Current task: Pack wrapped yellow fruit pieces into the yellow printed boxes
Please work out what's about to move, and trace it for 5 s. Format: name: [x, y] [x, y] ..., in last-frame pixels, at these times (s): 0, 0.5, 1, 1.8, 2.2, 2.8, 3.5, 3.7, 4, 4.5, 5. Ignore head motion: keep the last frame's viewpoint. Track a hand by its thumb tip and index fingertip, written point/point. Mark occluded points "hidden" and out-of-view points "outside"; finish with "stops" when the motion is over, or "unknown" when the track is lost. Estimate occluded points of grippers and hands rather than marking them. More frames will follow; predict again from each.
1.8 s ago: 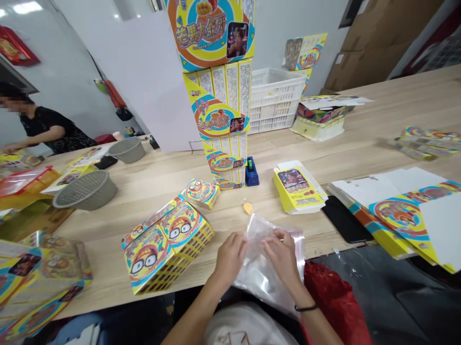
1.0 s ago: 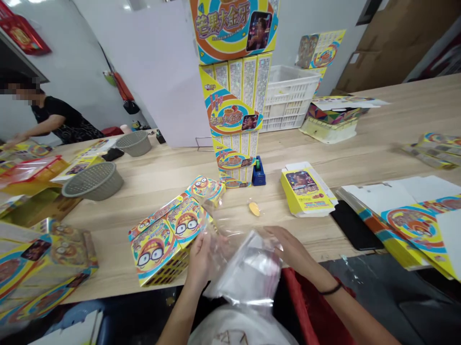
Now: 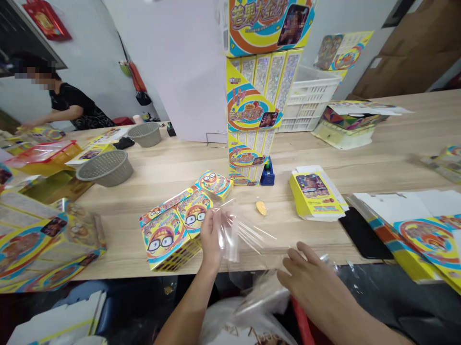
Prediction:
bundle of clear plastic bags: [277, 292] [283, 295] [309, 281] [309, 316] [300, 215] [295, 160] stops
single clear plastic bag: [241, 238] [240, 237] [232, 211] [206, 163] [170, 220] [206, 224] [245, 228] [255, 235] [262, 233] [288, 220] [284, 246]
left hand: [219, 209]/[226, 217] [213, 200]/[215, 210] [204, 173]/[206, 179] [153, 112]/[166, 122] [115, 176]/[124, 188] unknown
right hand: [283, 273]/[286, 278] [284, 283]/[294, 291] [326, 265]/[313, 272] [311, 272]/[302, 288] unknown

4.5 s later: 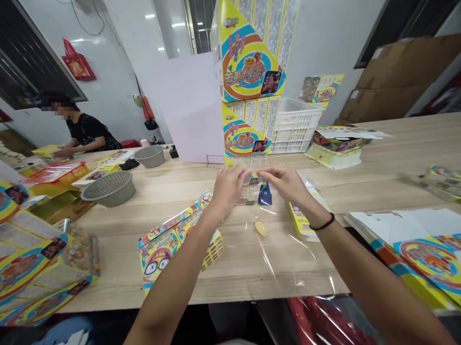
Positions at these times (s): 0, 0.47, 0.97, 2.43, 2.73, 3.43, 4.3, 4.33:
single clear plastic bag: [281, 240] [273, 263] [278, 261] [283, 264] [311, 256] [259, 232] [169, 249] [170, 247]
left hand: [249, 174]/[250, 182] [272, 221]/[275, 214] [269, 236]/[278, 233] unknown
right hand: [260, 177]/[257, 178] [277, 226]/[267, 231] [281, 245]/[268, 249] [283, 212]/[275, 207] [312, 204]/[310, 192] [281, 227]/[296, 194] [187, 210]/[194, 205] [187, 208]/[194, 207]

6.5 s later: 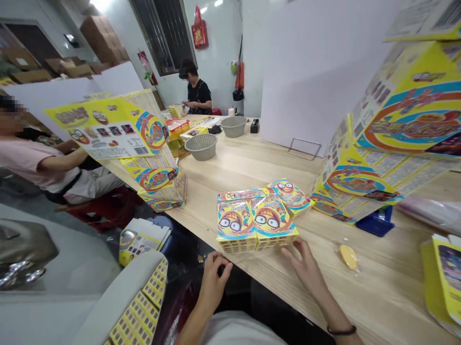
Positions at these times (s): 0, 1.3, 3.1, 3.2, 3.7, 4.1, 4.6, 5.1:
single clear plastic bag: [256, 230] [249, 235] [251, 232] [251, 232] [250, 232] [250, 231] [252, 225] [250, 220]
left hand: [232, 264]/[232, 269] [211, 242]/[208, 239] [178, 246]/[179, 243] [192, 250]/[191, 253] [209, 252]/[215, 258] [217, 239]/[217, 248] [192, 231]/[194, 235] [243, 196]/[237, 185]
right hand: [283, 250]/[287, 239] [289, 265]/[278, 257] [289, 276]/[279, 270] [288, 276]/[278, 270] [280, 275]/[278, 272] [277, 263]/[271, 258] [291, 268]/[286, 265] [267, 214]/[269, 201]

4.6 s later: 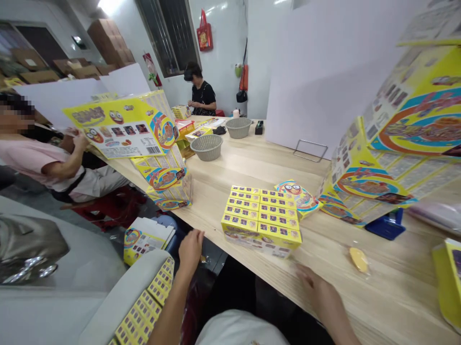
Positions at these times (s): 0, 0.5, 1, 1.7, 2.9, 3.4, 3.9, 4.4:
single clear plastic bag: [261, 225] [259, 220] [257, 217] [236, 216] [241, 140] [66, 44] [80, 55] hidden
large yellow printed display box: [261, 218] [259, 217] [257, 214] [236, 215] [242, 141] [69, 46] [82, 57] hidden
left hand: [202, 230]/[203, 234] [253, 195]/[246, 184] [241, 223]/[234, 208] [218, 232]/[216, 223] [176, 176]/[172, 163] outside [37, 67]/outside [278, 175]/[277, 165]
right hand: [303, 268]/[297, 265] [278, 214]/[279, 201] [292, 226]/[300, 216] [269, 241]/[270, 223] [259, 175]/[261, 160] [101, 20]/[98, 16] [139, 84]/[138, 75] [266, 241]/[259, 240]

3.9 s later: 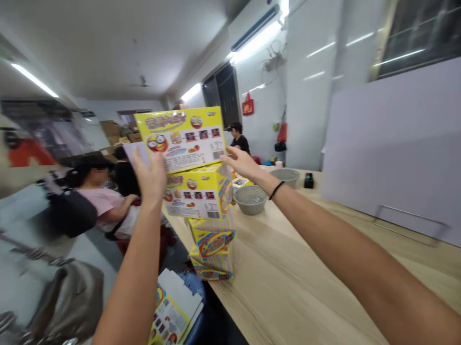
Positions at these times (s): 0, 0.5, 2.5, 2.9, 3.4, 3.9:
small yellow cartoon-face box: [435, 324] [435, 324] hidden hidden hidden outside
left hand: [159, 152]/[138, 142] [390, 276]/[378, 254] unknown
right hand: [219, 157]/[218, 149] outside unknown

